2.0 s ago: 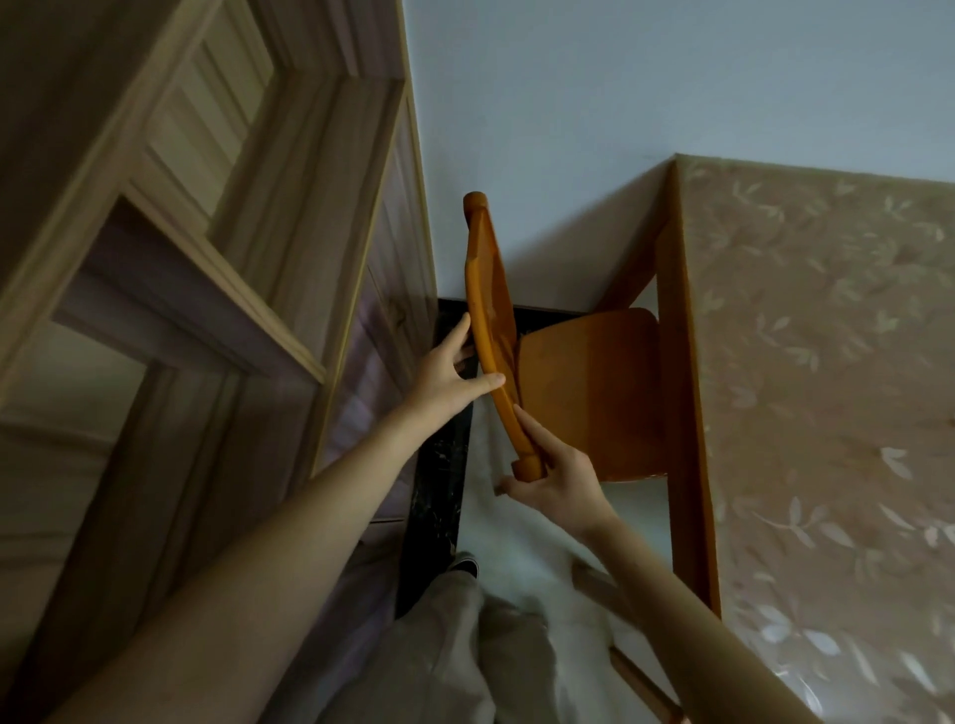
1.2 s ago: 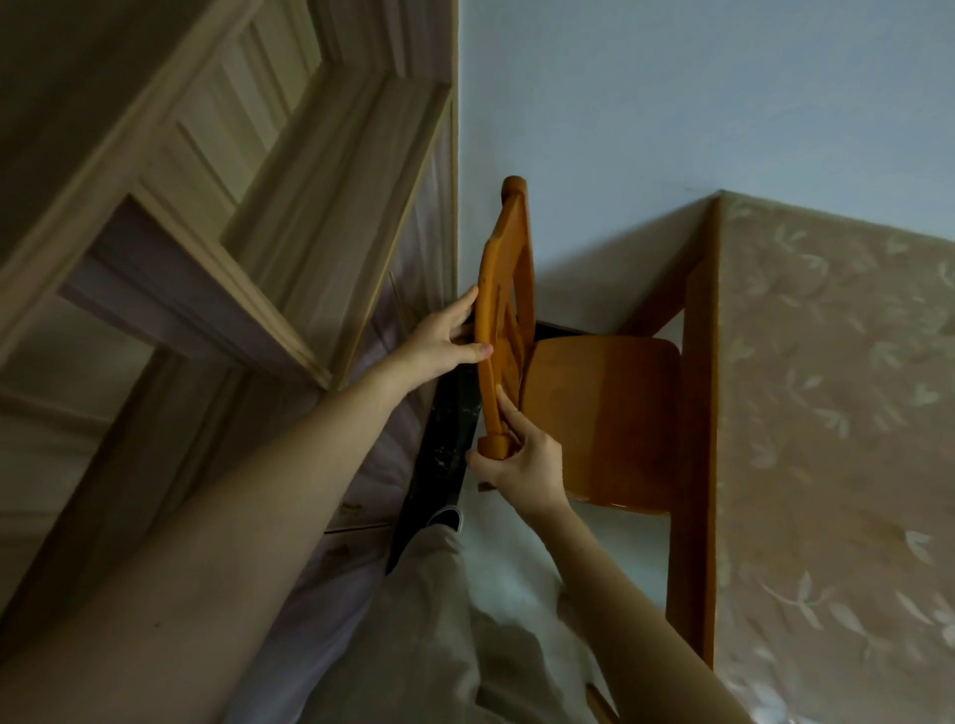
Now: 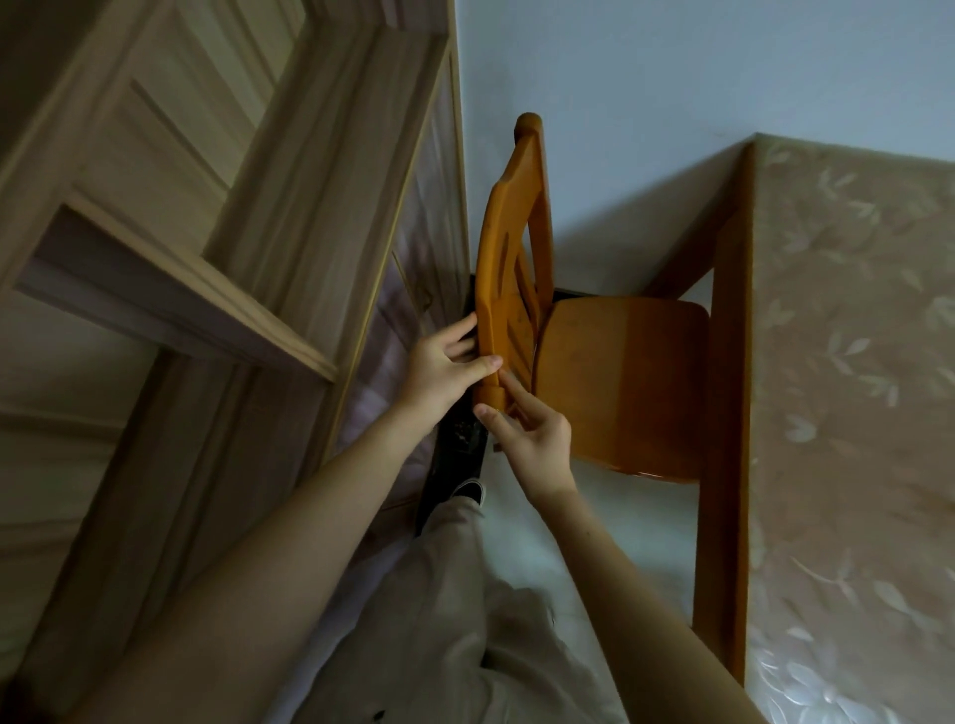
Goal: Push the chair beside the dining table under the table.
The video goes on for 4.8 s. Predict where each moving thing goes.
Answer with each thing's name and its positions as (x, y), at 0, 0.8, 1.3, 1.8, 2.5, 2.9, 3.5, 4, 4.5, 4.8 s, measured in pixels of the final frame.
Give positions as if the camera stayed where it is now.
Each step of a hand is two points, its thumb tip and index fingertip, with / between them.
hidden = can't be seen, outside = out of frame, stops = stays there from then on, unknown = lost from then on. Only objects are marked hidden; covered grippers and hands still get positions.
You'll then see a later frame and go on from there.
wooden slat-back chair: (555, 355) (588, 338) (597, 332) (609, 331) (599, 340) stops
left hand: (497, 366)/(473, 321) (555, 340)/(529, 296) (574, 329)/(544, 287) (590, 321)/(564, 279) (637, 312)/(641, 255) (740, 585)/(746, 511) outside outside unknown
right hand: (482, 410)/(506, 372) (539, 377)/(557, 349) (561, 368)/(578, 340) (577, 362)/(594, 337) (692, 376)/(706, 342) (879, 656)/(911, 614) outside outside unknown

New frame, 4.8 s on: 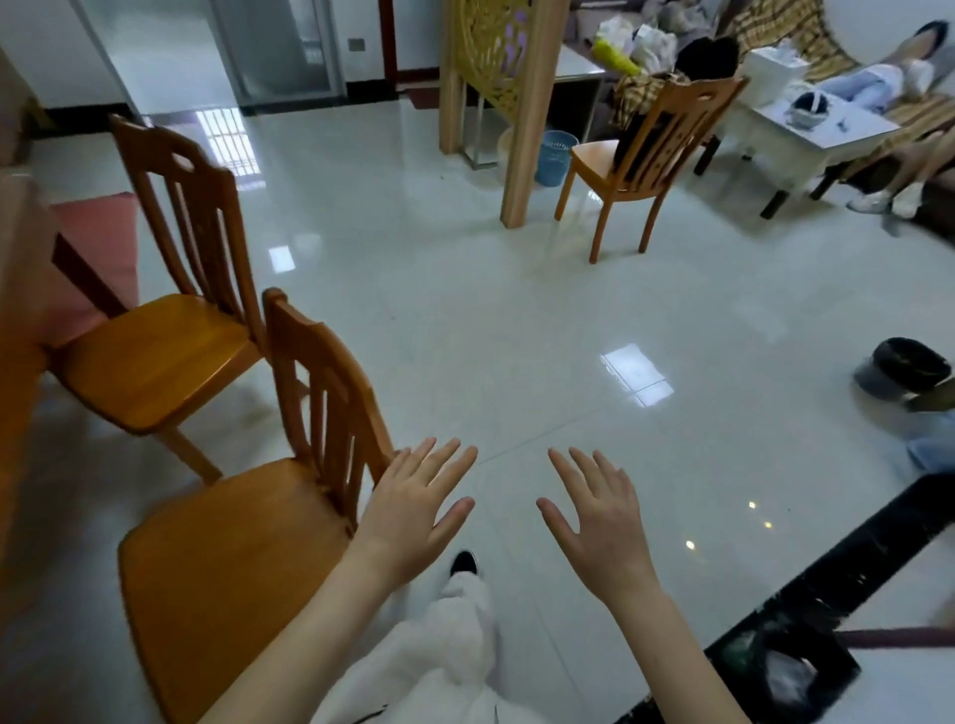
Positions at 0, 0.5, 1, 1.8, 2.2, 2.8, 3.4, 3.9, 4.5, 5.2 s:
wooden slat-back chair: (276, 515) (276, 515) (276, 515) (283, 521) (286, 520) (289, 504) (233, 537) (186, 566) (146, 576) (127, 580)
left hand: (470, 493)/(471, 449) (533, 260)/(528, 246) (480, 242)/(454, 243) (373, 347)/(330, 378) (356, 347)/(353, 378) (358, 344)/(358, 373) (294, 386)/(292, 421) (210, 443)/(206, 476) (127, 457)/(123, 494) (72, 457)/(67, 493)
right hand: (546, 496)/(556, 453) (577, 287)/(581, 268) (502, 234)/(483, 219) (344, 337)/(309, 354) (336, 338)/(319, 354) (344, 331)/(334, 350) (285, 365)/(279, 382) (208, 419)/(205, 424) (124, 431)/(129, 442) (69, 425)/(79, 444)

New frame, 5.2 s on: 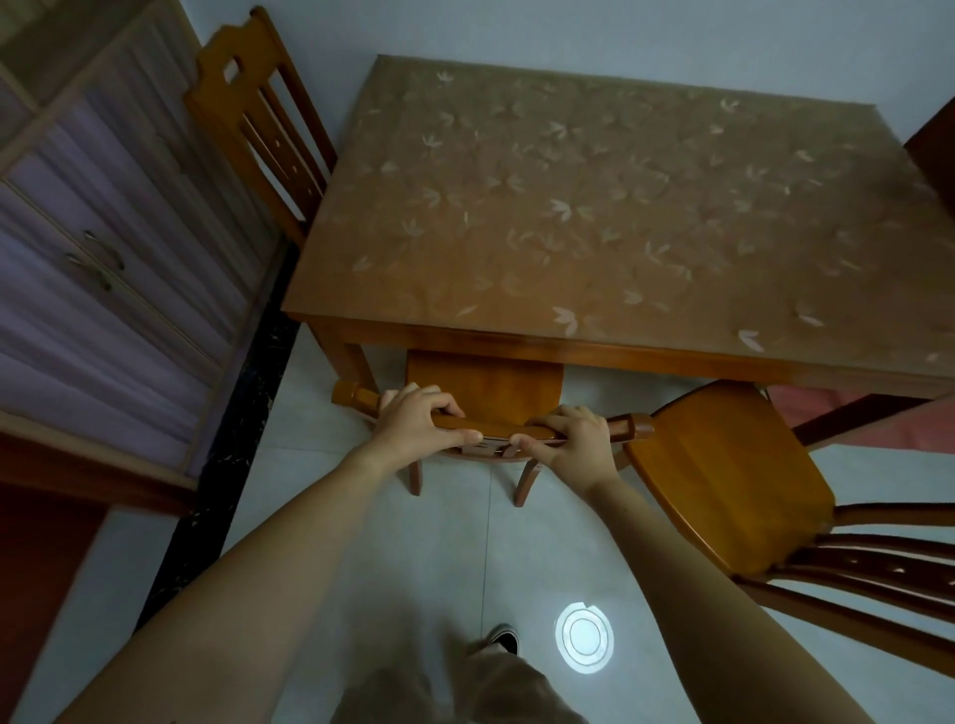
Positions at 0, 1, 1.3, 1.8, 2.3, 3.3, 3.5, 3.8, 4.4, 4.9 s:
left hand: (484, 429)/(462, 420) (445, 447)/(465, 401) (481, 557)/(513, 514) outside outside outside outside outside outside outside
right hand: (518, 431)/(524, 427) (516, 453)/(542, 412) (553, 617)/(587, 580) outside outside outside outside outside outside outside

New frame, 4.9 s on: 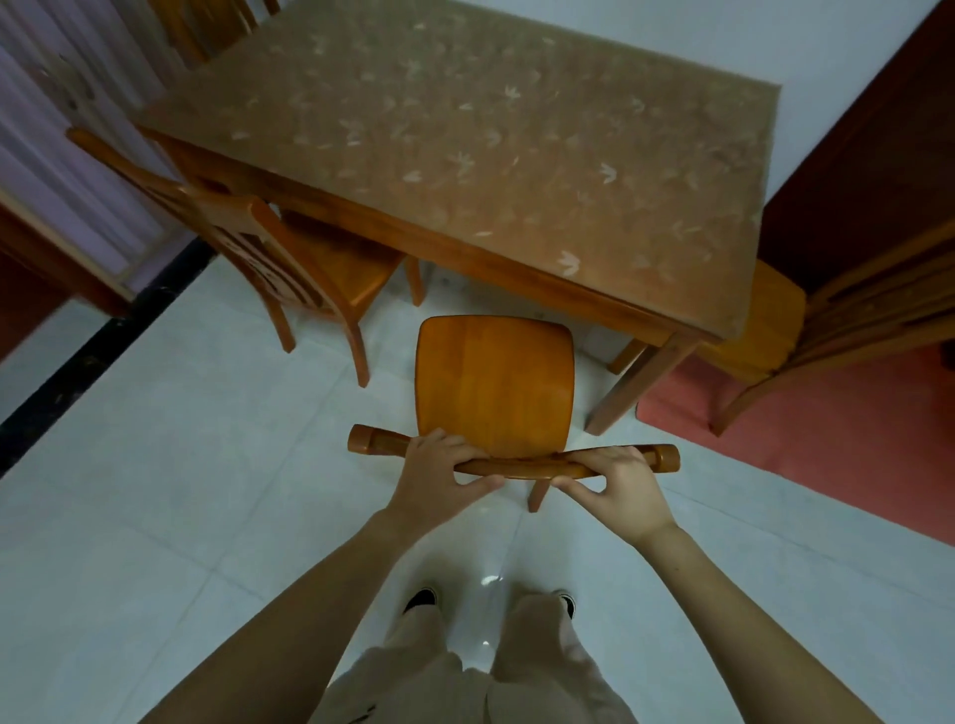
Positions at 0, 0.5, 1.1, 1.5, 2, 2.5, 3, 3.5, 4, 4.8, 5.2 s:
wooden slat-back chair: (498, 421) (480, 409) (477, 378) (480, 357) (484, 339) (489, 327) (490, 317) (490, 316) (510, 324) stops
left hand: (506, 472)/(490, 461) (446, 443)/(440, 430) (422, 379)/(422, 368) (430, 345)/(430, 335) (442, 311)/(441, 304) (454, 284)/(452, 278) (461, 272)/(458, 266) (463, 269)/(460, 265) (461, 260)/(467, 228) (811, 527)/(813, 477) outside
right hand: (552, 473)/(562, 476) (494, 455)/(508, 452) (466, 397)/(482, 397) (469, 358)/(485, 367) (480, 322)/(493, 335) (491, 298)/(508, 309) (498, 287)/(515, 295) (500, 283)/(520, 289) (504, 292)/(531, 263) (886, 581)/(894, 549) outside

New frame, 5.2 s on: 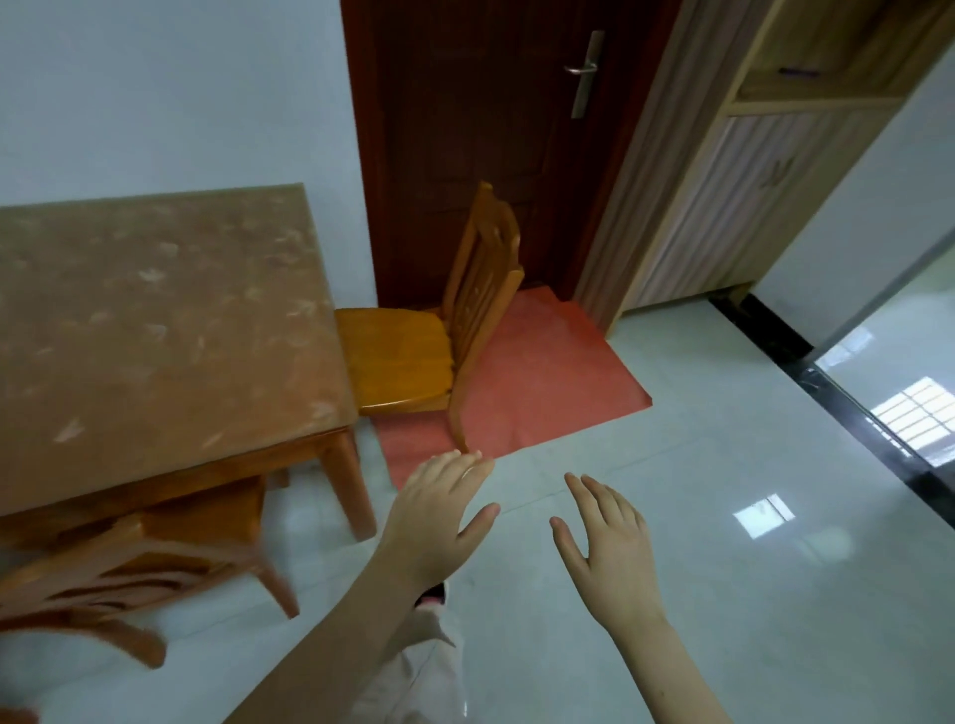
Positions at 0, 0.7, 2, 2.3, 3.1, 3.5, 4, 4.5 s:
wooden slat-back chair: (440, 336) (440, 336) (440, 336) (440, 336) (430, 317) (434, 318) (420, 320) (408, 325)
left hand: (494, 500)/(489, 464) (540, 287)/(539, 278) (491, 173)/(472, 173) (483, 181)/(460, 186) (521, 210)/(512, 227) (511, 216)/(511, 231) (495, 222)/(490, 241) (478, 229)/(471, 248)
right hand: (558, 519)/(568, 482) (586, 307)/(594, 300) (507, 165)/(495, 160) (493, 167)/(474, 171) (511, 209)/(492, 219) (512, 201)/(495, 215) (498, 209)/(483, 221) (482, 219)/(468, 230)

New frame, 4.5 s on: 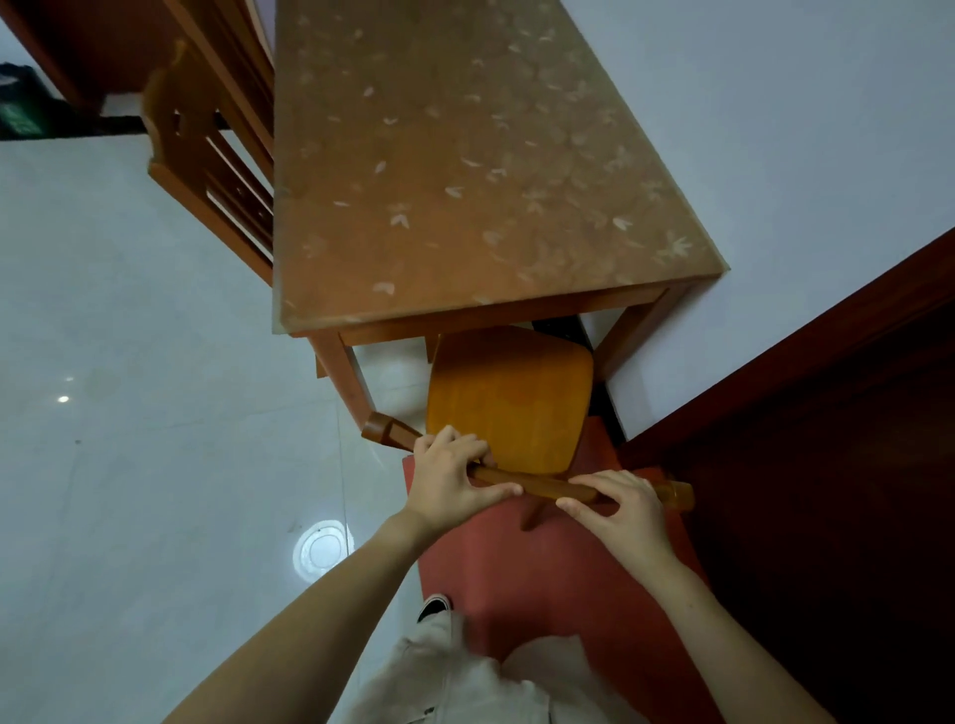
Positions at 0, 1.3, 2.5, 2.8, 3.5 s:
wooden slat-back chair: (512, 433) (556, 383) (564, 359) (562, 354) (561, 352)
left hand: (523, 484)/(486, 471) (663, 374)/(624, 377) (680, 321)/(647, 326) (673, 310)/(636, 315) (659, 300)/(625, 306)
right hand: (560, 499)/(565, 483) (693, 372)/(680, 367) (705, 315)/(692, 311) (699, 304)/(684, 303) (685, 295)/(674, 295)

